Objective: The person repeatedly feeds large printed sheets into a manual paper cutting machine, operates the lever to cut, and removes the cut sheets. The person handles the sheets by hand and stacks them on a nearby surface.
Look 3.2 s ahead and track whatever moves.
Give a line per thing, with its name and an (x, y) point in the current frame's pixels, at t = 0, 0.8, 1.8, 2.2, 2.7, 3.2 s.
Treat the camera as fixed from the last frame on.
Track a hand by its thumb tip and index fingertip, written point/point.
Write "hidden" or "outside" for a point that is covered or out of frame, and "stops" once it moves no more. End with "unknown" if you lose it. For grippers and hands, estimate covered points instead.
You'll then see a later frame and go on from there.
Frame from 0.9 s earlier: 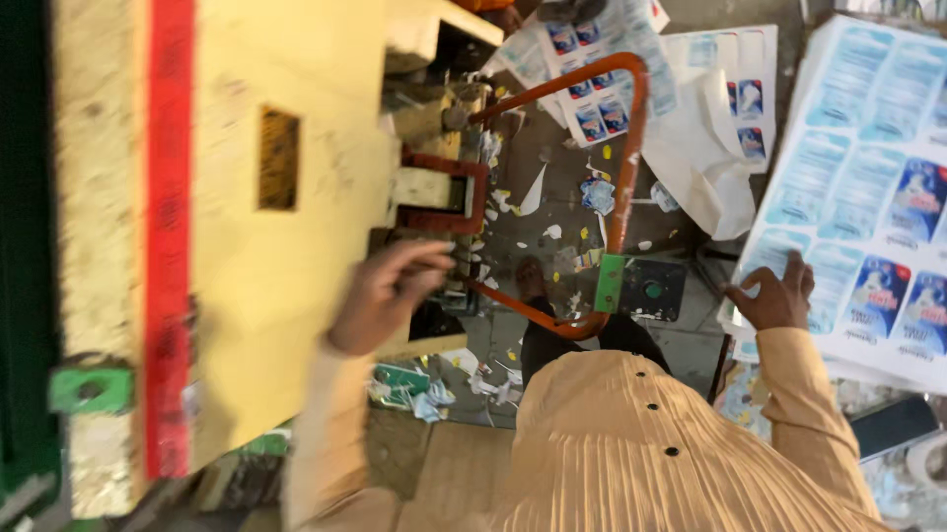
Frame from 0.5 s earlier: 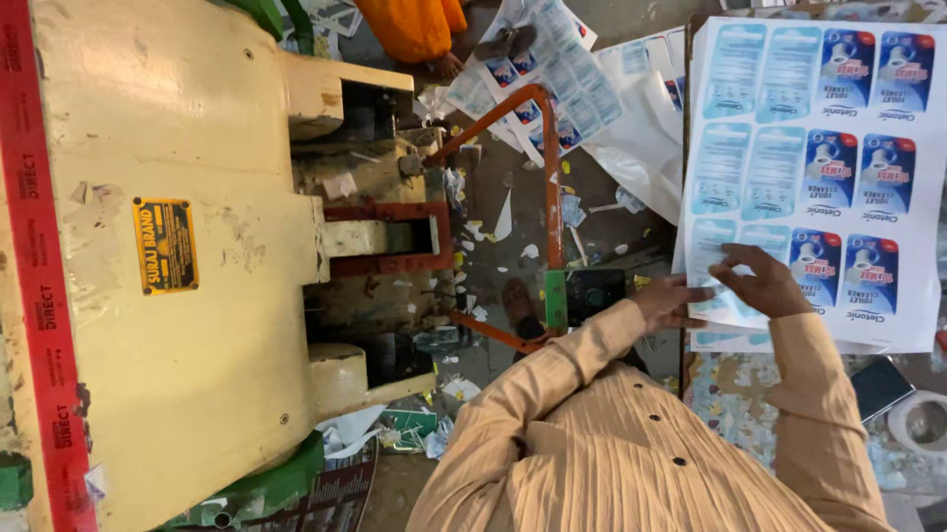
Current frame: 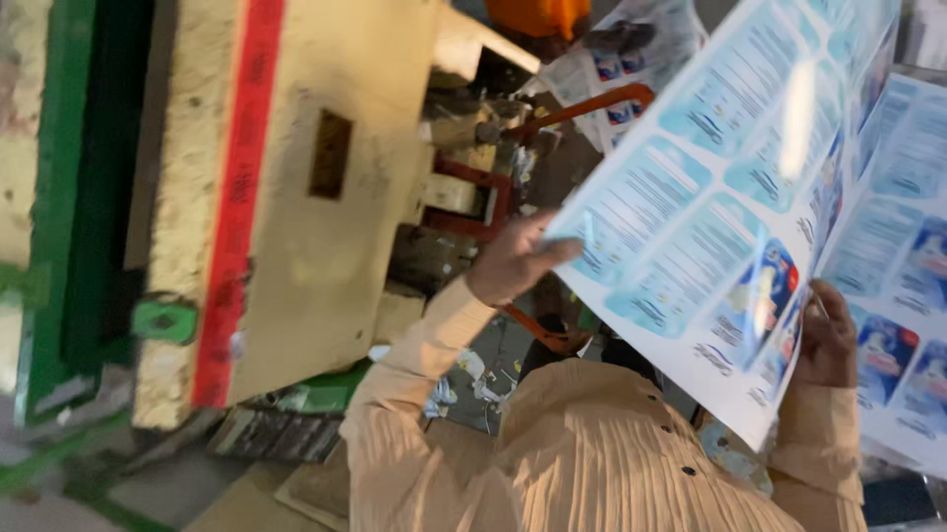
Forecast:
printed toilet cleaner label sheet: (747, 199) (377, 180) hidden hidden hidden hidden
printed toilet cleaner label sheet: (897, 266) (897, 266) (850, 295) (821, 281) (434, 131) (393, 157)
left hand: (576, 252)/(587, 220) (269, 257)/(256, 259) (643, 316)/(654, 312) (673, 315)/(690, 298) (204, 189)/(210, 177) (258, 236)/(249, 238)
right hand: (814, 307)/(821, 283) (501, 219)/(495, 199) (702, 324)/(728, 297) (861, 384)/(895, 371) (510, 158)/(499, 122) (517, 176)/(503, 164)

